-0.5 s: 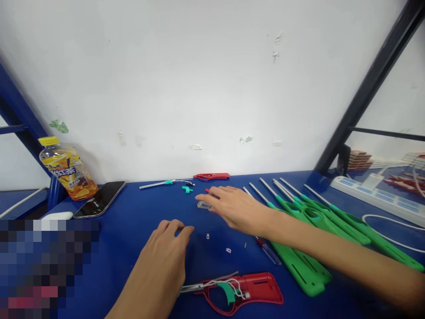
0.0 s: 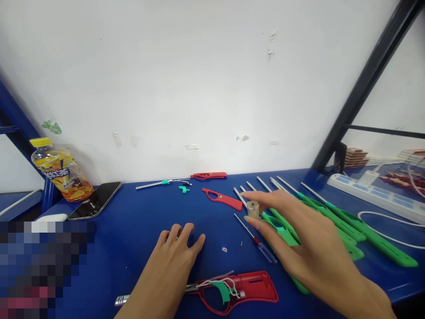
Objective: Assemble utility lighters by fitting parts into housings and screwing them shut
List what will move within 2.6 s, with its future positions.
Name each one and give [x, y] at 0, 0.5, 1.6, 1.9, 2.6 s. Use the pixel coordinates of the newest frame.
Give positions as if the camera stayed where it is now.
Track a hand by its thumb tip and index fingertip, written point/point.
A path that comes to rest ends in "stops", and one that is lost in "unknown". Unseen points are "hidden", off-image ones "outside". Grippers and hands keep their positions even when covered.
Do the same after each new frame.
clear gas tank: [253, 209] [251, 191] [230, 222] [223, 235] [218, 239]
small white clip: hidden hidden [199, 228] [205, 236] [201, 239]
left hand: [177, 256]/[203, 237] [178, 251]/[194, 259] [196, 228]/[203, 229] [207, 233]/[209, 238] [205, 233]/[198, 238]
right hand: [253, 214]/[242, 196] [244, 200]/[242, 182] [226, 221]/[224, 227] [223, 233]/[221, 243] [221, 236]/[218, 249]

